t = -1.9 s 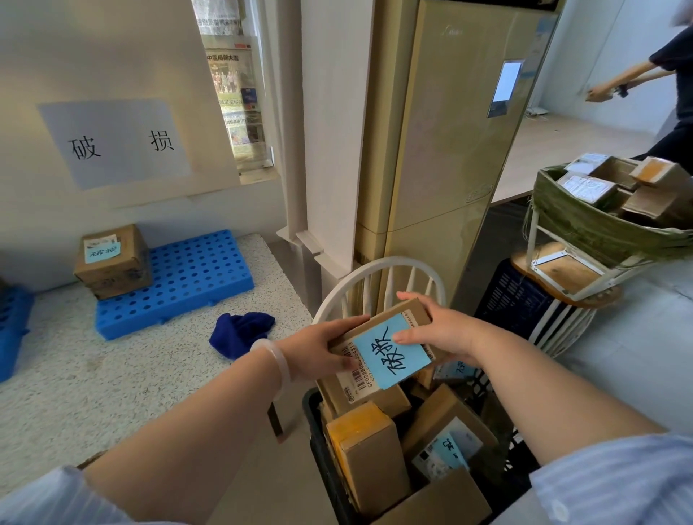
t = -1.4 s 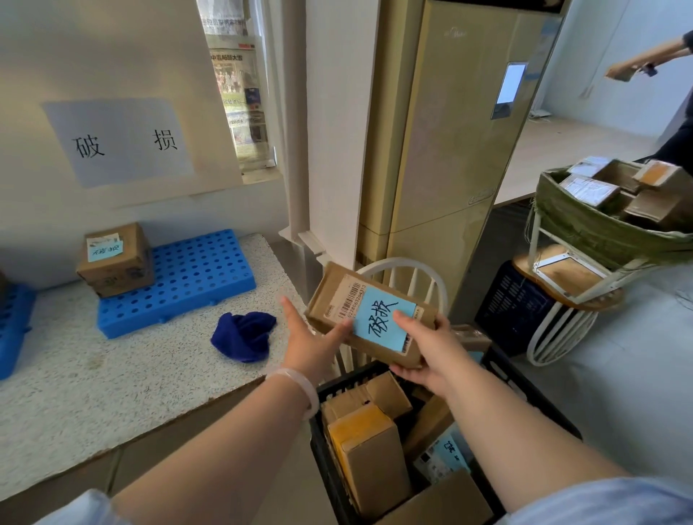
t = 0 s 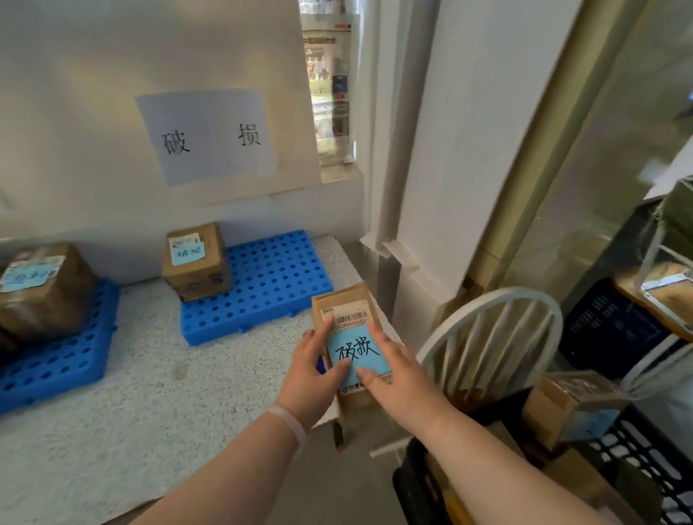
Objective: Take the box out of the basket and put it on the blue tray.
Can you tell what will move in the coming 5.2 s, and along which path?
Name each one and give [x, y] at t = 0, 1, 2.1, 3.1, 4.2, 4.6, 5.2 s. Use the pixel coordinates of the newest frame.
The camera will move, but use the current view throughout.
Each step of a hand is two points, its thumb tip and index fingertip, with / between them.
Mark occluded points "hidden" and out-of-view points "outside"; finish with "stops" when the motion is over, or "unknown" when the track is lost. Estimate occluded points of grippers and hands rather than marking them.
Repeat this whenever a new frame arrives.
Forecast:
narrow cardboard box with blue note: [351, 344] [224, 269] [216, 238] [211, 215] [272, 253] hidden hidden
flat, wide cardboard box with blue note: [574, 409] [574, 409] [574, 409] [574, 409] [574, 409] [574, 409] [594, 404]
left hand: [347, 359]/[337, 316] [248, 302]/[231, 268] [235, 292]/[231, 269] [234, 264]/[220, 239] [492, 414]/[526, 370] [597, 454]/[616, 406] [607, 418]/[612, 388]
right hand: [356, 361]/[371, 313] [245, 292]/[259, 267] [241, 295]/[251, 263] [235, 273]/[238, 235] [476, 407]/[509, 365] [600, 461]/[646, 426] [591, 428]/[623, 412]

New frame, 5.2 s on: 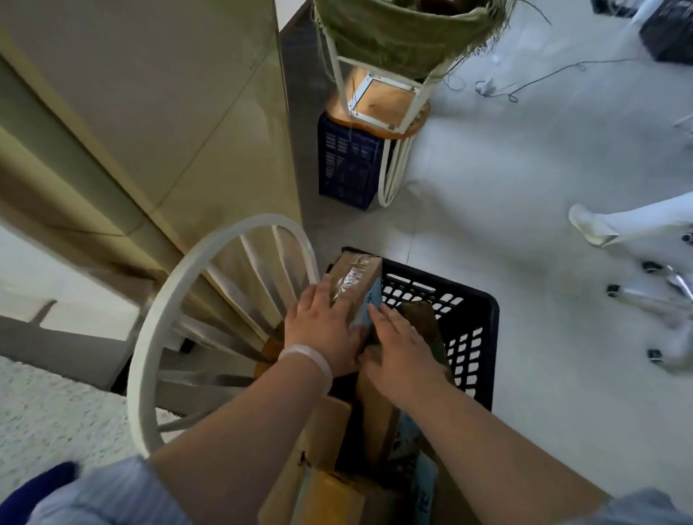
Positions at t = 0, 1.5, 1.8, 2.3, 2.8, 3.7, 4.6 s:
flat, wide cardboard box with blue note: [354, 288] [458, 316] [450, 306] [421, 364] [399, 320] [352, 353] outside
left hand: [364, 318]/[354, 278] [429, 362]/[390, 299] [456, 376]/[335, 309] [389, 408]/[324, 283] [392, 364]/[289, 320] [386, 436]/[268, 346] outside
right hand: [356, 347]/[372, 298] [492, 327]/[519, 284] [486, 319]/[510, 288] [448, 349]/[457, 311] [441, 327]/[455, 308] [379, 345]/[392, 295] outside

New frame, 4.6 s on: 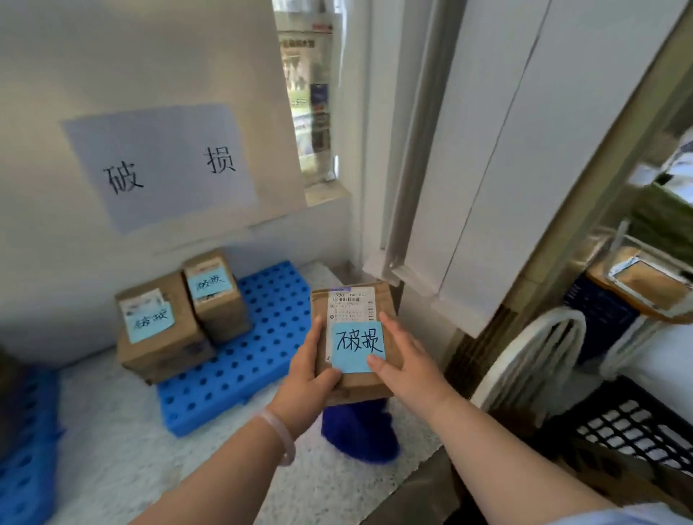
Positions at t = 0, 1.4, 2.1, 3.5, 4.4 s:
flat, wide cardboard box with blue note: [355, 340] [273, 299] [265, 284] [264, 277] hidden
left hand: [340, 365]/[327, 313] [285, 347]/[264, 318] [293, 336]/[278, 313] [317, 341]/[306, 307] outside
right hand: [367, 353]/[381, 307] [303, 342]/[303, 306] [294, 349]/[293, 307] [314, 361]/[329, 307] outside

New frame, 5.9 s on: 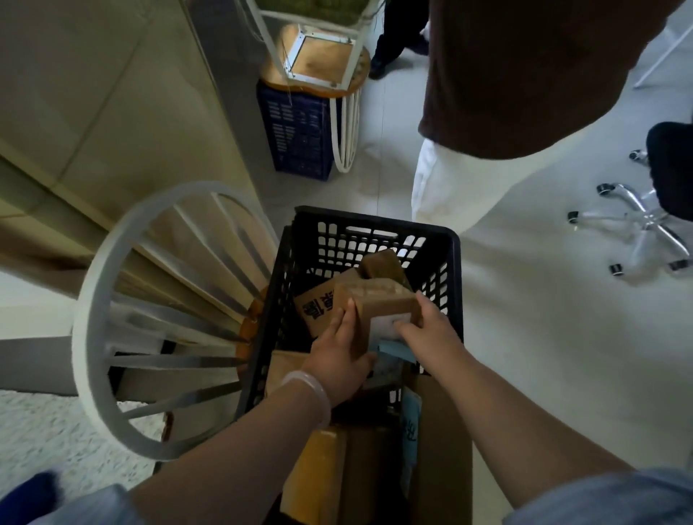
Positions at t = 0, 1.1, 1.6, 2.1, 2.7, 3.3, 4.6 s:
cardboard box with blue note and small red-white sticker: [375, 325] [423, 344] [456, 361] [468, 367] [431, 271] [426, 281] [86, 458]
left hand: [374, 351]/[347, 292] [403, 295]/[323, 224] [410, 314]/[350, 269] [434, 336]/[376, 290] [356, 308]/[301, 277] [398, 311]/[277, 225] [127, 492]/outside
right hand: [393, 320]/[405, 290] [447, 323]/[487, 213] [458, 296]/[508, 184] [446, 305]/[461, 184] [457, 304]/[525, 198] [460, 302]/[520, 180] [139, 454]/[64, 321]

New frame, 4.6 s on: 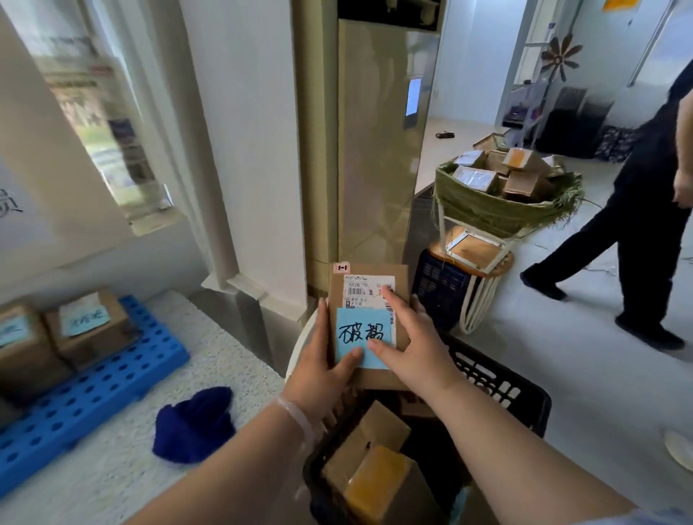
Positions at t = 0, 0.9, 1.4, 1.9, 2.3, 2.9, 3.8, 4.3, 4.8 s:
cardboard box with blue note and small red-white sticker: [367, 324] [8, 363] outside outside outside outside outside stops
left hand: [363, 347]/[326, 299] outside outside outside outside outside outside [86, 352]/[54, 303] [389, 372]/[379, 310]
right hand: [368, 340]/[382, 285] outside outside outside outside outside outside [74, 373]/[100, 305] [378, 401]/[405, 334]

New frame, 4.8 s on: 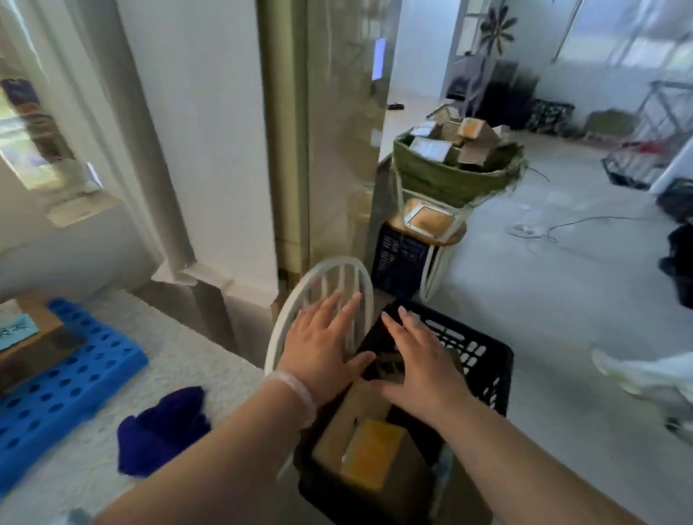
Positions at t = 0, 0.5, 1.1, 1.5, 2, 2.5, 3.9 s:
cardboard box with yellow tape and blue note: [386, 465] [386, 465] [386, 465] [386, 466] [391, 402] [419, 367] [27, 382]
left hand: [375, 348]/[358, 286] [407, 431]/[389, 378] [416, 432]/[401, 384] [381, 452]/[359, 421] [396, 409]/[360, 356] [432, 401]/[429, 365] [51, 401]/outside
right hand: [365, 378]/[385, 307] [424, 447]/[435, 387] [429, 444]/[440, 401] [391, 459]/[404, 426] [408, 381]/[418, 372] [433, 358]/[436, 369] [57, 386]/[44, 343]

